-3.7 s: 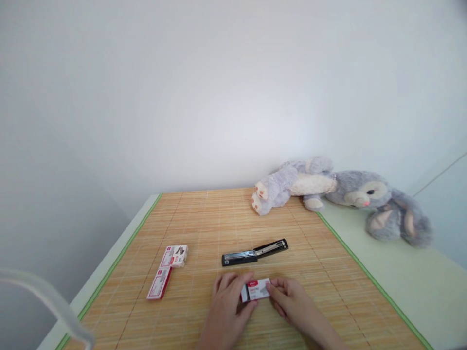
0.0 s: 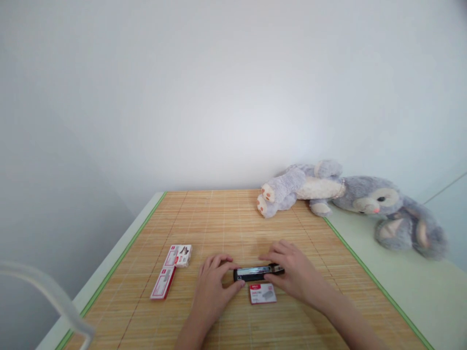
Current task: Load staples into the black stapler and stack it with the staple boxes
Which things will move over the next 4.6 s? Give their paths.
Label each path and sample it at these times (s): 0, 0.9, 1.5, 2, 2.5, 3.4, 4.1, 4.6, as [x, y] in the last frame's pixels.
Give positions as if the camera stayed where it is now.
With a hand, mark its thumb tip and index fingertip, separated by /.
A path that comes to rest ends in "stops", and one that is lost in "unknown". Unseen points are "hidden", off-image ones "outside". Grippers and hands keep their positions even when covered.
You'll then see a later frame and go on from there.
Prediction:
black stapler: [258, 272] [249, 269] [264, 260] [265, 260] [267, 264] [263, 271] stops
white and red staple box with gray picture: [263, 293] [263, 293] [263, 293] [263, 293] [256, 283] [254, 282] hidden hidden
red-bordered staple box: [163, 283] [163, 283] [164, 281] [178, 285] [178, 285] [229, 279] [255, 283] [255, 283]
red-bordered staple box: [172, 256] [172, 256] [172, 256] [172, 256] [172, 256] [172, 256] [172, 256] [150, 261]
left hand: [242, 282]/[241, 270] [242, 281]/[240, 270] [170, 286]/[163, 272] [233, 302]/[228, 279] [261, 299]/[251, 292] [233, 279]/[226, 264] [240, 284]/[239, 255] [164, 271]/[159, 251]
right hand: [270, 276]/[262, 264] [248, 278]/[245, 270] [261, 263]/[263, 262] [262, 261]/[263, 260] [267, 262]/[262, 258] [264, 265]/[262, 255] stops

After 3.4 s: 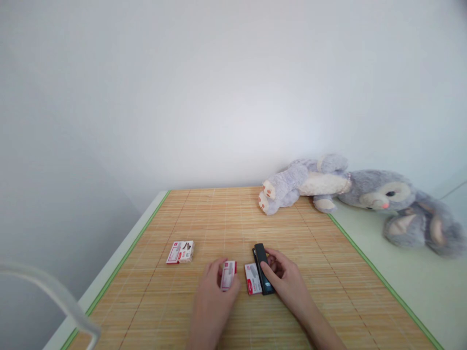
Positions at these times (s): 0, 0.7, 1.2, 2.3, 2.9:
red-bordered staple box: [228, 275] [254, 279] [254, 279] hidden hidden
red-bordered staple box: [175, 252] [175, 252] [153, 257] [255, 278] [254, 279]
small white box with stapler picture: [186, 251] [186, 251] [186, 251] [207, 249] [249, 253]
left hand: [233, 275]/[226, 261] [239, 280]/[238, 252] [166, 266]/[162, 248] [208, 244]/[205, 240] [242, 248]/[242, 239]
right hand: [263, 262]/[262, 252] [263, 263]/[262, 251] [263, 262]/[262, 251] [264, 279]/[270, 246] [259, 298]/[264, 255]

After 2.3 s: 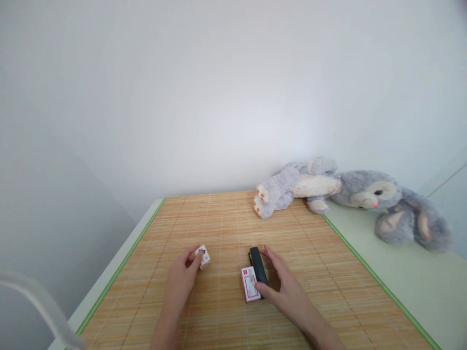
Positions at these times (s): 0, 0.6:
small white box with stapler picture: [203, 257] [245, 258]
left hand: [203, 251]/[201, 247] [237, 253]/[237, 244]
right hand: [260, 284]/[264, 250] [256, 304]/[259, 259]

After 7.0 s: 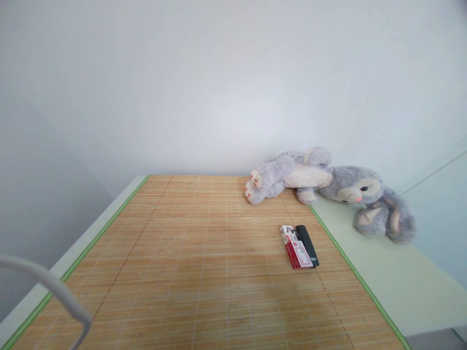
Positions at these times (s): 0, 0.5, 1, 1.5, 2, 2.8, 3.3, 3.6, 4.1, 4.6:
black stapler: [307, 245] [307, 245] [307, 245] [306, 243] [301, 242] [233, 246] [243, 247] [243, 247] [248, 248] [232, 252]
white and red staple box with gray picture: hidden hidden hidden hidden hidden hidden [215, 258] [215, 258] [215, 258] [209, 283]
red-bordered staple box: hidden hidden hidden hidden hidden hidden [186, 260] [169, 276] [169, 254] [169, 254]
red-bordered staple box: [300, 254] [300, 254] [300, 254] [300, 252] [295, 251] [220, 254] [192, 241] [181, 251] [191, 220] [191, 220]
small white box with stapler picture: [288, 233] [288, 233] [288, 233] [288, 232] [286, 232] [218, 233] stops

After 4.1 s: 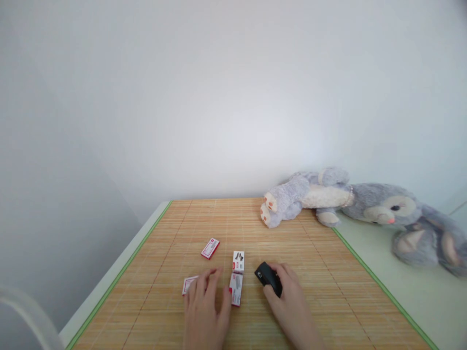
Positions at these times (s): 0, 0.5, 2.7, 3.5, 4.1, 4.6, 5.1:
black stapler: [269, 279] [252, 284] [268, 283] stops
white and red staple box with gray picture: [236, 290] [230, 320] [264, 327] [235, 309] [235, 316] [256, 319] [249, 322]
left hand: [223, 287]/[222, 267] [233, 319]/[233, 282] [251, 346]/[250, 320] [231, 340]/[231, 293] [231, 330]/[233, 310] [232, 336]/[235, 315] [243, 345]/[243, 305]
right hand: [271, 285]/[264, 270] [246, 287]/[245, 278] [278, 318]/[287, 336] [236, 287]/[236, 292] [244, 314]/[238, 320] [274, 330]/[266, 318] [268, 330]/[257, 299]

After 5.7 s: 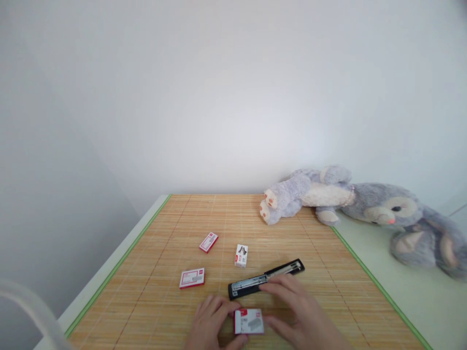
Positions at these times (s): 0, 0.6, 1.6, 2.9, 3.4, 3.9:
black stapler: [266, 278] [266, 278] [266, 278] [266, 300] [261, 309] [263, 309]
white and red staple box with gray picture: [249, 321] [244, 319] [244, 319] [230, 315] [242, 318] [198, 295]
left hand: [241, 335]/[242, 308] [238, 341]/[236, 315] [240, 330]/[241, 299] [235, 327]/[227, 289] [239, 347]/[244, 296] [193, 310]/[204, 281]
right hand: [273, 312]/[263, 287] [259, 332]/[250, 315] [265, 321]/[256, 300] [259, 289]/[258, 284] [256, 299]/[258, 288] [256, 301]/[259, 289]

